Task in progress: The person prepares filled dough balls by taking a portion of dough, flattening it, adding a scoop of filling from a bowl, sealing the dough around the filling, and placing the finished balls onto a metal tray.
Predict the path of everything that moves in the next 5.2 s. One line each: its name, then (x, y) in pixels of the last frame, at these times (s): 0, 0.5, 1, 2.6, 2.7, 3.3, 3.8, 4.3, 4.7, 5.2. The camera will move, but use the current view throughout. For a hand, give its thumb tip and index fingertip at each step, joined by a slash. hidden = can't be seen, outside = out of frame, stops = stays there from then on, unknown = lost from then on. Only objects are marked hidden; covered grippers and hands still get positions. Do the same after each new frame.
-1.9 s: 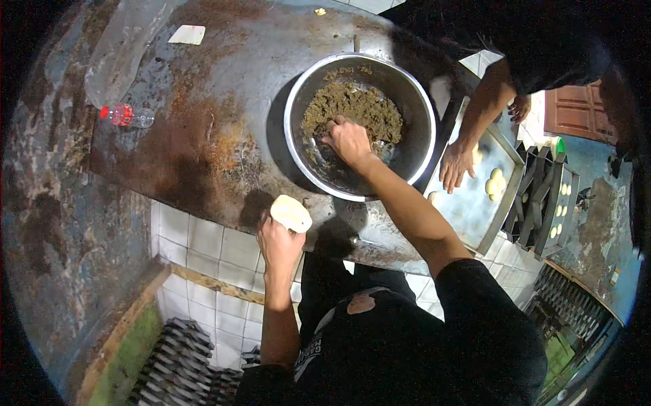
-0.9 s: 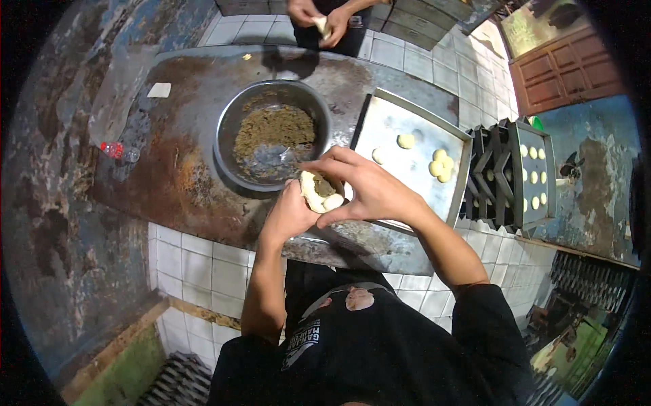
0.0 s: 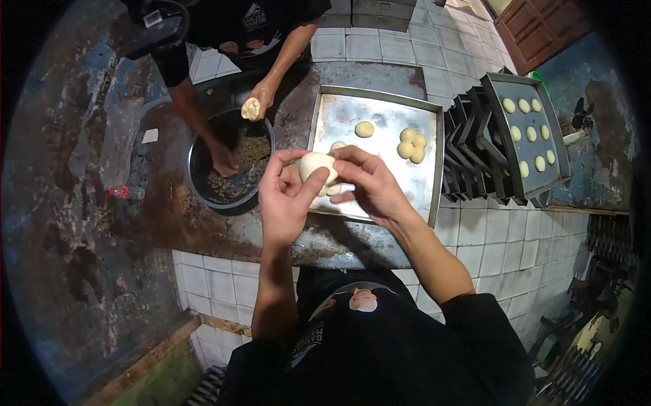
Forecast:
pale dough ball: (317, 170) (362, 179) (376, 184) (354, 190) stops
pale dough ball: (416, 155) (416, 155) (416, 155) (245, 213) (235, 221) (232, 218) (219, 207) (232, 214) (285, 219) (313, 206)
left hand: (323, 172)/(309, 153) (387, 181)/(357, 143) (379, 202)/(364, 170) (211, 197)/(215, 188) (236, 222)/(223, 206) (225, 219)/(217, 205) (217, 209)/(215, 206) (250, 223)/(247, 201) (298, 231)/(298, 203) (325, 216)/(327, 199)
right hand: (338, 165)/(329, 159) (366, 193)/(362, 178) (378, 196)/(377, 179) (200, 195)/(206, 202) (192, 203)/(206, 200) (229, 181)/(230, 171) (211, 193)/(214, 192) (234, 243)/(205, 200) (299, 215)/(290, 199) (332, 233)/(337, 171)

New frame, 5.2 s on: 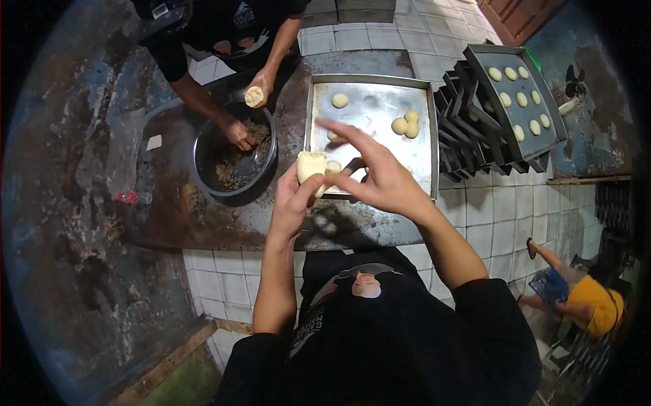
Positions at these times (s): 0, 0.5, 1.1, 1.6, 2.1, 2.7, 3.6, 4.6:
pale dough ball: (311, 171) (323, 159) (381, 168) (373, 179) (405, 174) (408, 172) stops
pale dough ball: (411, 130) (411, 130) (411, 130) (411, 130) (411, 130) (411, 130) (424, 141) (220, 199)
left hand: (322, 175)/(323, 163) (315, 158)/(308, 144) (412, 177)/(401, 153) (440, 186)/(414, 151) (417, 183)/(409, 155) (323, 227)/(305, 201) (373, 218)/(364, 186) (232, 200)/(228, 193)
right hand: (327, 178)/(325, 123) (337, 152)/(328, 149) (389, 167)/(394, 153) (398, 197)/(395, 165) (406, 185)/(406, 161) (399, 178)/(404, 154) (428, 143)/(422, 143) (200, 183)/(217, 185)

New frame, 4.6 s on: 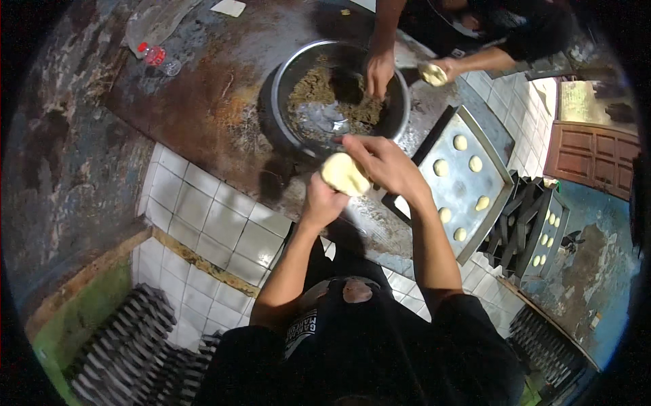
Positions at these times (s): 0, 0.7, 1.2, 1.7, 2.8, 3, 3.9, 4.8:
pale dough ball: (345, 175) (301, 153) (295, 145) (383, 187) (474, 280) (467, 279) (493, 327) (491, 226)
left hand: (357, 186)/(353, 171) (307, 158)/(289, 130) (303, 153)/(294, 144) (392, 205)/(389, 178) (476, 278)/(480, 271) (471, 282)/(477, 263) (502, 355)/(530, 333) (494, 237)/(501, 216)
right hand: (346, 143)/(348, 151) (298, 116)/(298, 101) (326, 134)/(322, 128) (402, 218)/(408, 175) (474, 301)/(512, 278) (479, 306)/(491, 285) (494, 335)/(520, 306) (498, 234)/(500, 225)

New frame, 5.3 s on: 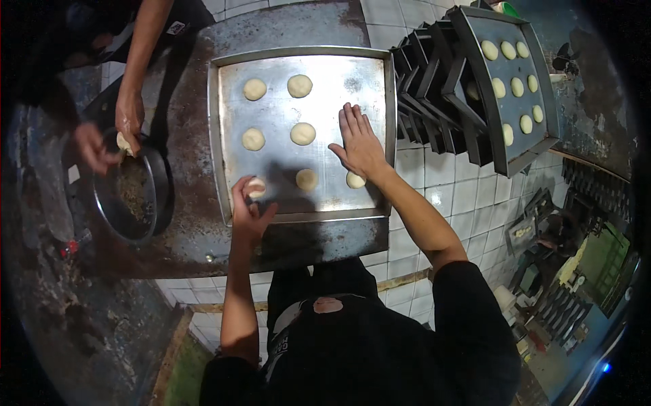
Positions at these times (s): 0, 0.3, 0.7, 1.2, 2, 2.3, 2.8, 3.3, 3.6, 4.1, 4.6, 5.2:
stack of metal baking trays: hidden hidden hidden outside outside outside outside outside outside outside (195, 390) (296, 125)
left hand: (276, 208)/(253, 180) (248, 260)/(233, 252) (279, 319)/(270, 318) (305, 363)/(307, 358) outside outside outside outside outside outside (244, 369)/(235, 364) (226, 255)/(220, 246)
right hand: (334, 143)/(344, 112) (392, 100)/(381, 91) (244, 251)/(227, 236) (227, 313)/(229, 305) outside outside outside outside outside outside (272, 360)/(261, 350) (433, 162)/(428, 149)

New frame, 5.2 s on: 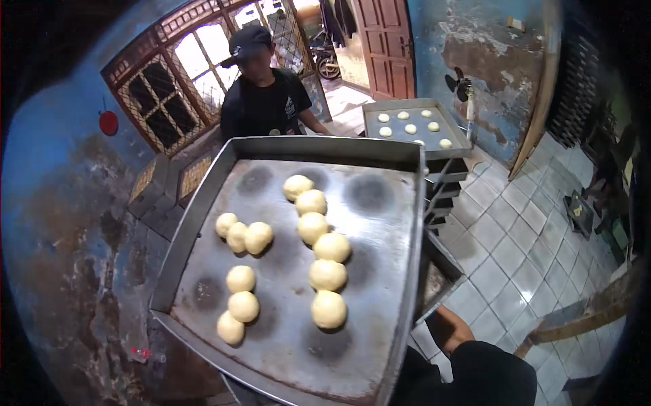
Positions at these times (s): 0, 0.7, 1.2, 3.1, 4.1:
pale dough ball: (329, 310) (329, 310) (341, 249) (265, 391) (264, 392)
stack of metal baking trays: (305, 264) (311, 245) (318, 239) stops
steel bowl of filling: (212, 337) (212, 337) (212, 337) (233, 348) (233, 346)
left hand: (295, 381)/(291, 378) (277, 334)/(274, 333) (242, 328)/(238, 325) (223, 383)/(226, 382) (227, 391)/(225, 389)
right hand: (394, 246)/(390, 243) (400, 224)/(397, 223) (327, 226)/(314, 224) (262, 320)/(258, 304) (245, 375)/(252, 371)

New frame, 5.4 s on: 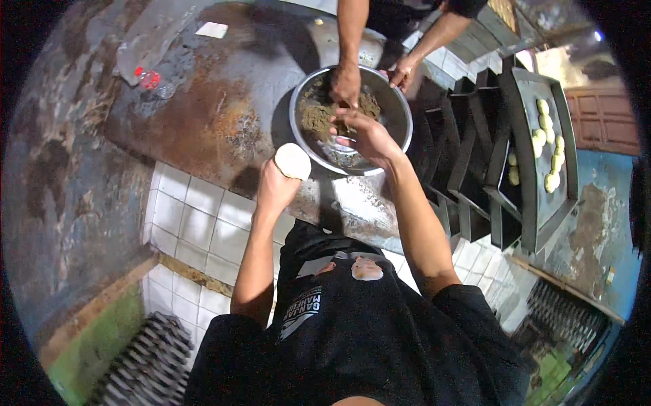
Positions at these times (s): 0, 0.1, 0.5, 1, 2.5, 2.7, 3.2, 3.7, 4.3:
pale dough ball: (293, 161) (293, 168) (323, 221) (370, 229) (339, 204) (342, 211) (340, 207) (371, 202) (490, 300)
left hand: (299, 171)/(298, 160) (298, 179)/(296, 168) (338, 226)/(329, 218) (387, 236)/(377, 231) (356, 219)/(359, 179) (352, 224)/(354, 197) (347, 224)/(358, 202) (396, 213)/(387, 175) (499, 329)/(531, 282)
right hand: (350, 111)/(337, 113) (357, 115)/(342, 116) (408, 131)/(399, 151) (444, 192)/(431, 213) (356, 252)/(362, 211) (331, 251)/(352, 188) (340, 255)/(384, 183) (395, 217)/(389, 192) (485, 295)/(498, 262)

